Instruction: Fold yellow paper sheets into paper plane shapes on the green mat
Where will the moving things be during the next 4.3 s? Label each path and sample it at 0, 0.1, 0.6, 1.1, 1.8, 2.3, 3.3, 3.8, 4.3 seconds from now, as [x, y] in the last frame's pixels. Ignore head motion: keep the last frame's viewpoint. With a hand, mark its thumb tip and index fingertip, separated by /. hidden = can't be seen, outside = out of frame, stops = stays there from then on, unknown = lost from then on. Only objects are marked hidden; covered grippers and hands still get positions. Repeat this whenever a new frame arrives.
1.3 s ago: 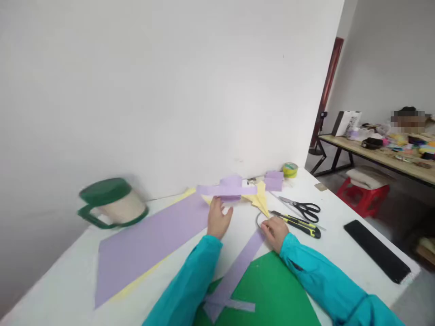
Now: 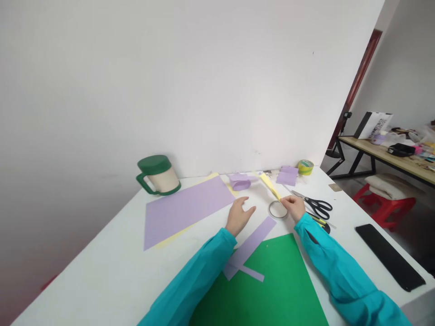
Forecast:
yellow paper plane: [270, 186] [270, 184] [277, 186] [270, 182] [248, 183] [254, 190] [280, 188] stops
yellow paper sheet: [171, 238] [171, 238] [171, 238] [171, 238] [171, 238] [171, 238] [171, 238] [205, 203] [196, 206]
large purple paper sheet: [187, 208] [187, 208] [187, 208] [187, 208] [187, 208] [187, 208] [171, 209] [163, 212] [158, 209]
left hand: [255, 206]/[250, 198] [265, 208]/[260, 202] [255, 210]/[251, 202] [245, 212]/[244, 211] [272, 205]/[265, 202] [269, 208]/[267, 206] [208, 211]/[204, 205] [192, 205]/[195, 204] [176, 201]/[178, 199]
right hand: [279, 198]/[279, 196] [277, 202]/[275, 203] [284, 197]/[285, 201] [272, 199]/[269, 204] [264, 200]/[265, 204] [265, 199]/[268, 203] [245, 209]/[247, 207] [219, 210]/[219, 203] [215, 206]/[217, 208]

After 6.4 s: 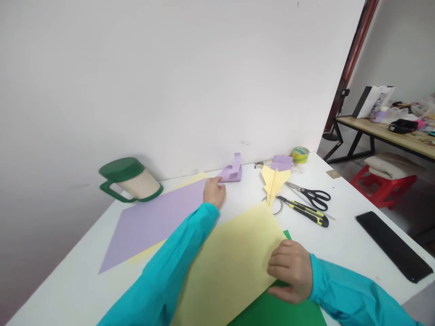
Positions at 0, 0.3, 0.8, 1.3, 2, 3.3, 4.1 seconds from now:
yellow paper plane: [274, 181] [274, 181] [263, 174] [258, 171] [256, 176] [262, 204] [298, 194]
yellow paper sheet: [228, 267] [238, 270] [246, 284] stops
left hand: [230, 185]/[227, 180] [254, 241]/[252, 222] [259, 191]/[256, 185] [260, 190]/[260, 183] [257, 195]/[256, 186] [262, 208]/[260, 202] [235, 265]/[237, 254]
right hand: [269, 293]/[268, 279] [281, 196]/[281, 200] [265, 183]/[269, 190] [265, 182]/[268, 185] [265, 185]/[270, 190] [265, 195]/[265, 185] [303, 189]/[304, 180]

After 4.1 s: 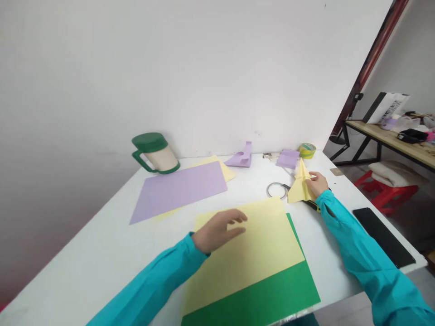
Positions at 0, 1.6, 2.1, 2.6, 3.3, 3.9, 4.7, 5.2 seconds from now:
yellow paper sheet: [243, 255] [245, 248] [244, 249] [243, 250] [253, 247] [251, 247] [245, 245] [246, 244]
right hand: [306, 180]/[308, 173] [293, 228]/[295, 236] [285, 222]/[295, 234] [285, 221]/[290, 226] [292, 227]/[295, 224] [291, 227]/[294, 223] [291, 223]/[290, 222] [291, 223]/[289, 222]

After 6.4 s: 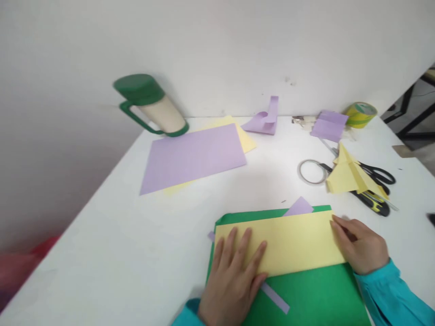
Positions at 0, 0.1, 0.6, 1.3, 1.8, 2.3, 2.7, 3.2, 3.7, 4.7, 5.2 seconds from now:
left hand: [258, 267]/[265, 244] [259, 267]/[264, 243] [260, 269]/[264, 243] [267, 285]/[273, 250] [272, 307]/[277, 257] [275, 314]/[279, 256] outside/[280, 268] [268, 325]/[280, 274] [248, 307]/[264, 274] outside/[304, 283] outside/[271, 293]
right hand: [334, 224]/[332, 217] [333, 224]/[332, 217] [334, 225]/[334, 216] [333, 222]/[332, 216] [334, 223]/[333, 215] outside/[273, 257] outside/[278, 266] [303, 309]/[301, 266] [351, 272]/[340, 263] [296, 294]/[293, 267] [342, 277]/[328, 268]

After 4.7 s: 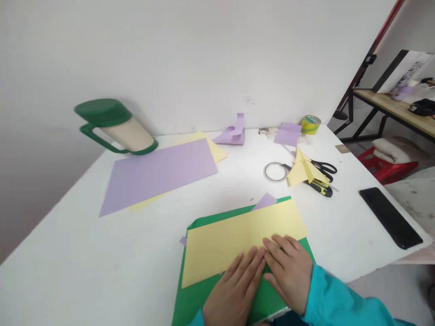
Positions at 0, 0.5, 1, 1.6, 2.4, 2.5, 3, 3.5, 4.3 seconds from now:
yellow paper sheet: [245, 240] [244, 238] [227, 239] [232, 237] [231, 237] [232, 237] [231, 238] [224, 241] [247, 234]
left hand: outside/[270, 262] outside/[241, 277] unknown
right hand: [263, 272]/[260, 251] [297, 247]/[288, 244] [277, 264]/[268, 247] [281, 242]/[276, 233] [257, 259]/[256, 240] [256, 260]/[256, 241] [258, 252]/[264, 235] [252, 263]/[253, 238] [258, 258]/[256, 252]

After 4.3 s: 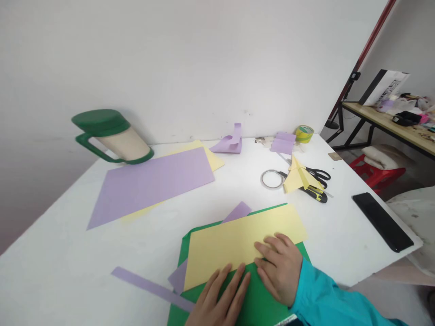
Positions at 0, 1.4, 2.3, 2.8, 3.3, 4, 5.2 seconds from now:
yellow paper sheet: [245, 243] [243, 217] [244, 214] [242, 218] [248, 217] [248, 214] [237, 249]
left hand: [250, 325]/[253, 276] [249, 249]/[256, 236] [194, 250]/[218, 246] unknown
right hand: [256, 268]/[254, 262] [262, 244]/[258, 229] [288, 221]/[299, 225] [293, 218]/[313, 218] [298, 216]/[318, 211] [298, 213]/[316, 212] [283, 203]/[290, 220]

